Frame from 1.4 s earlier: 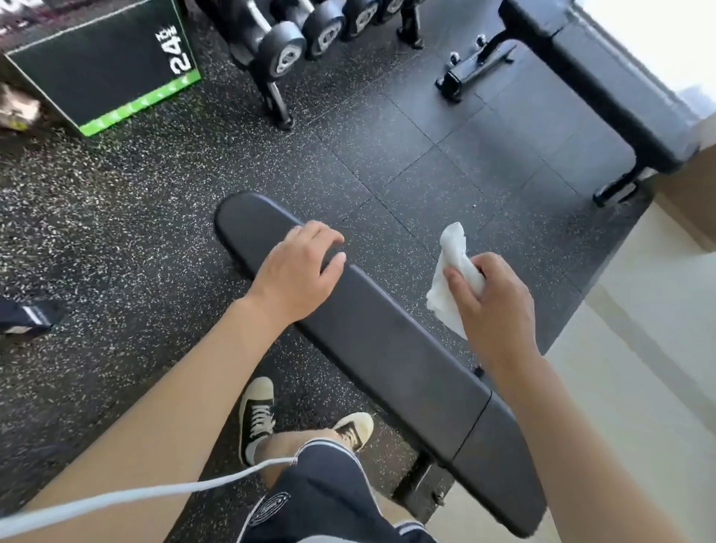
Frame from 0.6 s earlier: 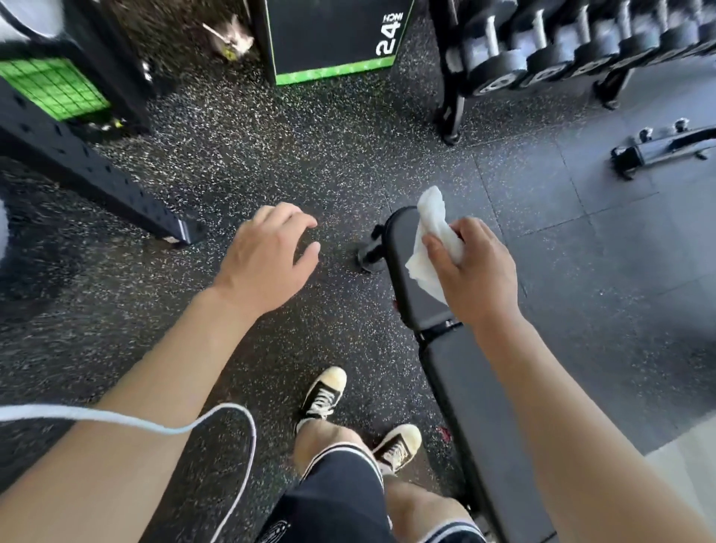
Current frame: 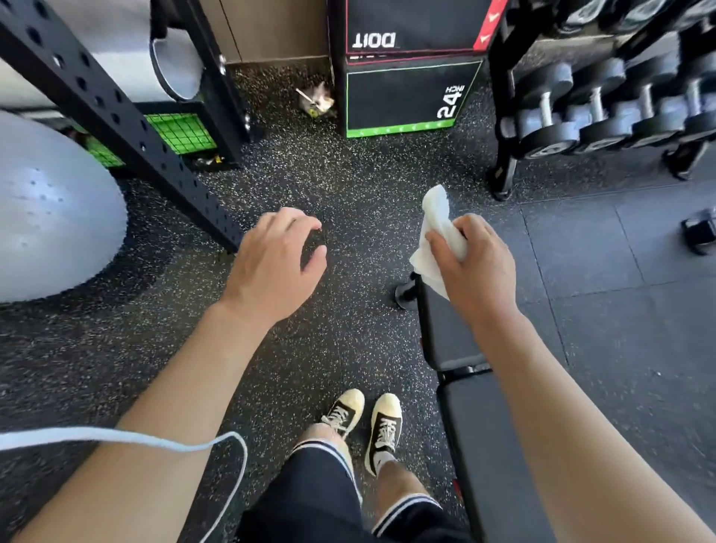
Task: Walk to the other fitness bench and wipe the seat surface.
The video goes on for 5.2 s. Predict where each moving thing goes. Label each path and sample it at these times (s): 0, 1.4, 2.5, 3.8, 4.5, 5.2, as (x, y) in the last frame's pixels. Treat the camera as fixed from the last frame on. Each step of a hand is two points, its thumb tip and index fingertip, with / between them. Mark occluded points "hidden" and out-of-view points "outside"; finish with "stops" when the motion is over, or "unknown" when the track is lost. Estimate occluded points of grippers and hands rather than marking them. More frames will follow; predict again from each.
white wiping cloth: (435, 240) outside outside outside outside outside
left hand: (321, 246)/(315, 226) outside outside outside outside outside
right hand: (435, 234)/(451, 245) outside/(483, 12) outside outside outside outside

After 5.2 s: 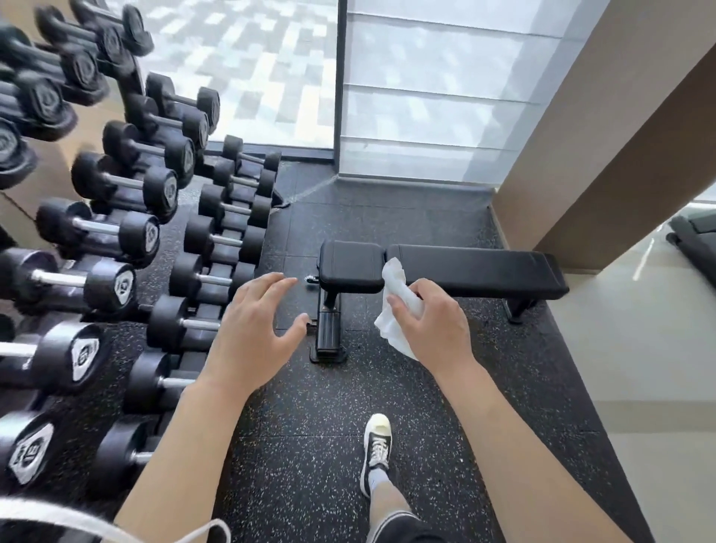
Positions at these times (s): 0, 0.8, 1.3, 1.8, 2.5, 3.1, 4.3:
white wiping cloth: (395, 303) (378, 180) (340, 141) (343, 175) (323, 241) (320, 253) (345, 273)
left hand: (302, 315)/(292, 279) (321, 181)/(311, 160) (284, 132)/(279, 117) (306, 173)/(304, 165) (326, 264)/(316, 251) (327, 282)/(318, 271) (332, 253)/(328, 244)
right hand: (395, 296)/(409, 308) (377, 174)/(387, 183) (339, 136)/(346, 143) (341, 173)/(346, 175) (324, 238)/(329, 240) (321, 247)/(327, 252) (346, 271)/(350, 272)

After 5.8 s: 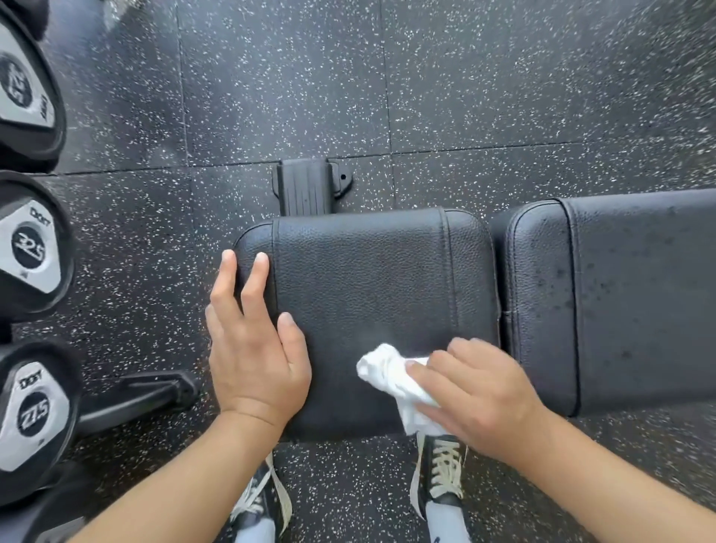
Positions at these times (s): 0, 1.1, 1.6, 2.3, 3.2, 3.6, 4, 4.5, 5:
white wiping cloth: (399, 385) (263, 408) (456, 360) (463, 385) (433, 256) (433, 260) (376, 203) (441, 211) (418, 216)
left hand: (283, 314)/(258, 259) (253, 329)/(250, 269) (293, 336)/(304, 279) (353, 234)/(345, 211) (350, 238)/(343, 214) (349, 238)/(344, 214) (349, 241)/(343, 216) (350, 240)/(342, 215) (352, 238)/(334, 218)
right hand: (412, 372)/(417, 360) (268, 404)/(287, 398) (464, 350)/(480, 361) (476, 377)/(478, 372) (446, 250)/(453, 246) (442, 250)/(452, 261) (381, 181)/(406, 192) (434, 183)/(466, 209) (409, 182)/(438, 204)

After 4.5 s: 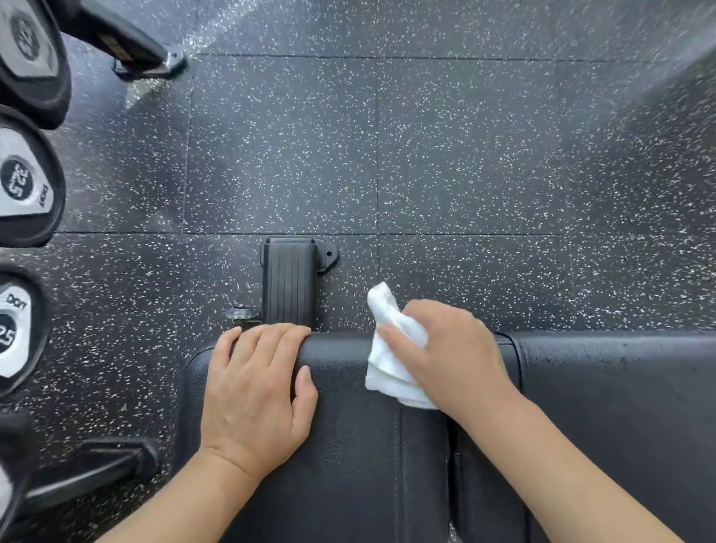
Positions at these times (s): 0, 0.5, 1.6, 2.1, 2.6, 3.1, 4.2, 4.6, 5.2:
white wiping cloth: (393, 347) (375, 342) (266, 339) (154, 521) (150, 527) (315, 349) (423, 503) (422, 413) (446, 538)
left hand: (302, 367)/(301, 334) (303, 368)/(292, 337) (219, 428)/(179, 387) outside/(192, 527) (107, 533)/(121, 491) (233, 451)/(238, 401) (361, 413)/(393, 348) (314, 473)/(369, 432) (317, 472)/(369, 426)
right hand: (387, 321)/(420, 344) (368, 308)/(396, 330) (250, 309)/(293, 331) (160, 531)/(175, 523) (137, 513)/(166, 505) (322, 337)/(347, 352) (436, 502)/(438, 514) (423, 409)/(441, 417) outside

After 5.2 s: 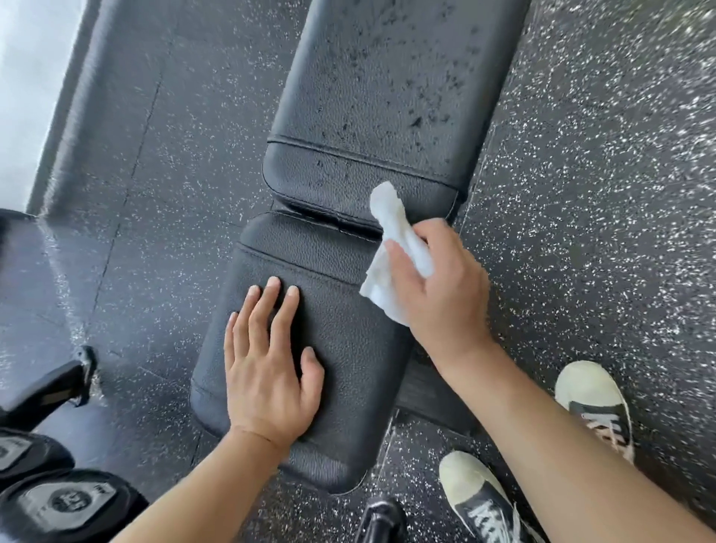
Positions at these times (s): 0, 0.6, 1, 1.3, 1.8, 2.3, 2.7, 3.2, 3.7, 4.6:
white wiping cloth: (393, 253) (395, 391) (395, 385) (392, 390) (399, 331) (294, 262) (331, 275) (289, 261) (403, 223) (363, 191)
left hand: (307, 347)/(288, 289) (304, 346)/(289, 286) (303, 346)/(288, 289) (303, 346)/(288, 289) (307, 348)/(288, 289) (311, 346)/(291, 292) (312, 349)/(290, 291) (305, 352)/(290, 297) (290, 225)/(260, 210) (291, 227)/(263, 210)
right hand: (397, 244)/(418, 252) (408, 380)/(404, 385) (406, 374)/(406, 389) (403, 376)/(406, 388) (402, 326)/(422, 326) (293, 258)/(291, 233) (324, 268)/(343, 256) (280, 260)/(298, 247) (392, 207)/(417, 196) (354, 168)/(371, 173)

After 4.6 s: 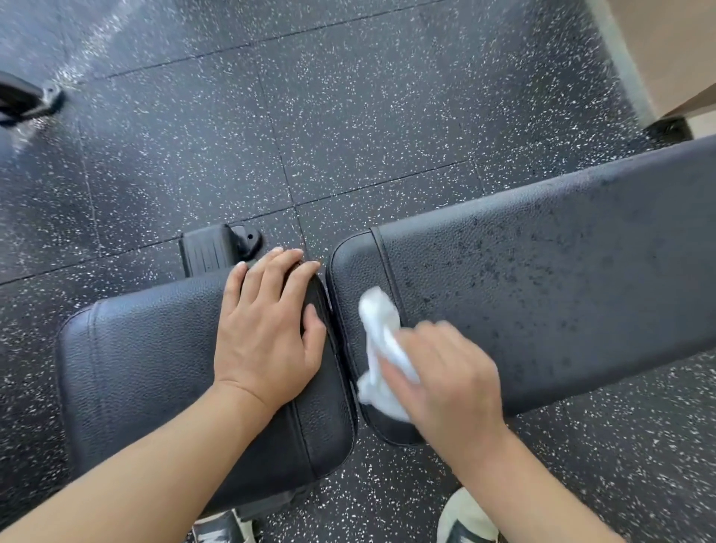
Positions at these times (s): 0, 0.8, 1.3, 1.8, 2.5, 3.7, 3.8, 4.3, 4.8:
white wiping cloth: (381, 354) (425, 234) (443, 327) (380, 388) (415, 391) (437, 411) (502, 376) (442, 381) (504, 341)
left hand: (309, 306)/(307, 263) (307, 305)/(306, 264) (307, 305)/(306, 264) (309, 305)/(307, 263) (311, 305)/(308, 266) (439, 259)/(433, 214) (441, 260)/(438, 214) (437, 260)/(431, 212) (439, 260)/(431, 213)
right hand: (397, 336)/(402, 345) (433, 221)/(448, 235) (455, 296)/(461, 299) (396, 369)/(407, 367) (428, 369)/(440, 370) (454, 399)/(460, 403) (524, 360)/(534, 367) (462, 375)/(465, 382) (511, 334)/(530, 337)

